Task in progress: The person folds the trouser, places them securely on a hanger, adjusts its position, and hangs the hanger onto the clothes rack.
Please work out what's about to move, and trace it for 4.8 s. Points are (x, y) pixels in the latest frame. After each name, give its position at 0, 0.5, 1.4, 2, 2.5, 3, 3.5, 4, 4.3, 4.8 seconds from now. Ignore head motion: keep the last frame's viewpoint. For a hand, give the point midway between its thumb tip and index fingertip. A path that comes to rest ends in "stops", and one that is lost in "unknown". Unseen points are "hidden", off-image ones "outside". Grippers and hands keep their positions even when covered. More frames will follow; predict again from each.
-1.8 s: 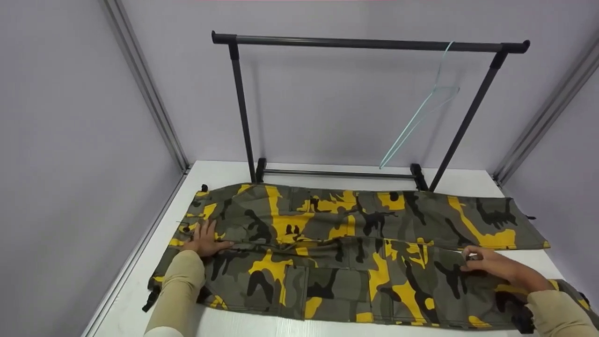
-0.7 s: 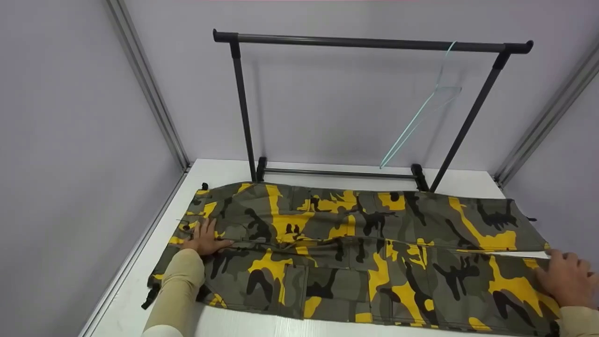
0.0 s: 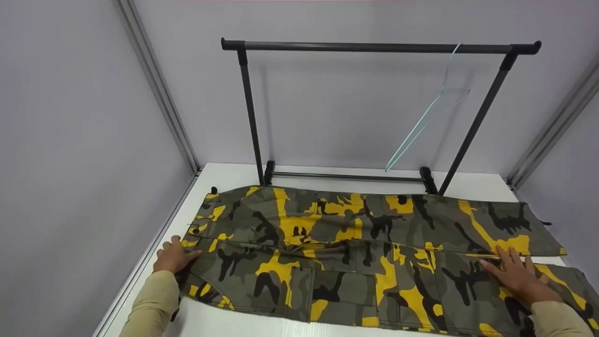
left hand: (187, 247) (186, 255) (191, 240) (235, 239) (235, 238) (238, 237) (240, 237) unknown
right hand: (492, 255) (492, 255) (510, 255) (513, 263) stops

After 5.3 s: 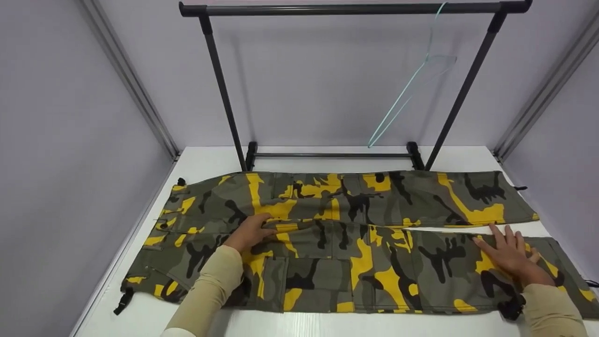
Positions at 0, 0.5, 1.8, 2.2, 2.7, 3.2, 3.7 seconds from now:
left hand: (276, 226) (269, 229) (265, 243) (251, 238) (259, 235) (259, 234) (266, 229)

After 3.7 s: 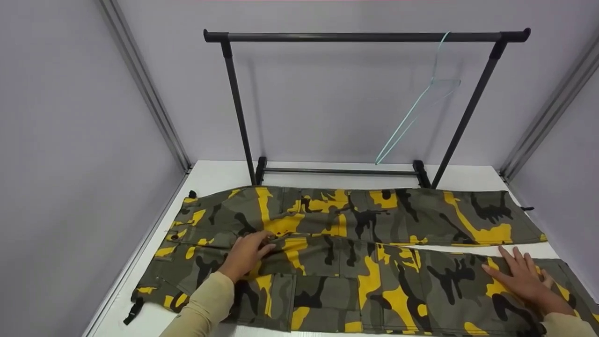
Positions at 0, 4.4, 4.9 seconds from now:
left hand: (274, 242) (165, 267) (162, 261)

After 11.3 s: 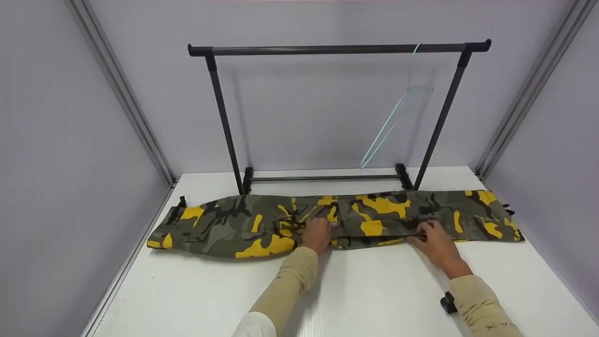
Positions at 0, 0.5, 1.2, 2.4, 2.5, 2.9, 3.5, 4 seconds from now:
left hand: (332, 229) (331, 228) (355, 231) (297, 238) (292, 240) (275, 235) (272, 239) (272, 253)

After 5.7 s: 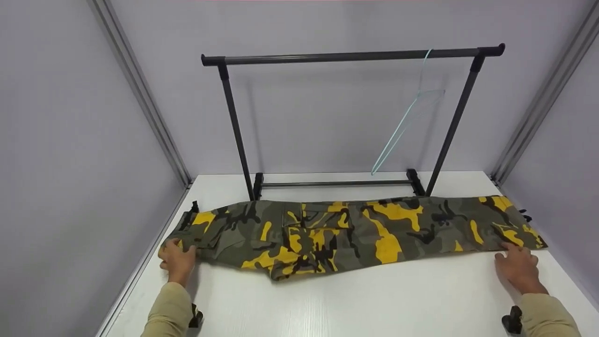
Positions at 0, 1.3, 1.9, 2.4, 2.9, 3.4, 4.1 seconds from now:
yellow and green camouflage trousers: (350, 235) (350, 236) (351, 236) (375, 233) (377, 233) (379, 233) (384, 231)
left hand: (184, 244) (182, 220) (248, 210) (313, 228) (337, 243) (297, 237) (275, 239)
right hand: (501, 249) (478, 244) (379, 253) (345, 249) (343, 225) (343, 210) (365, 190)

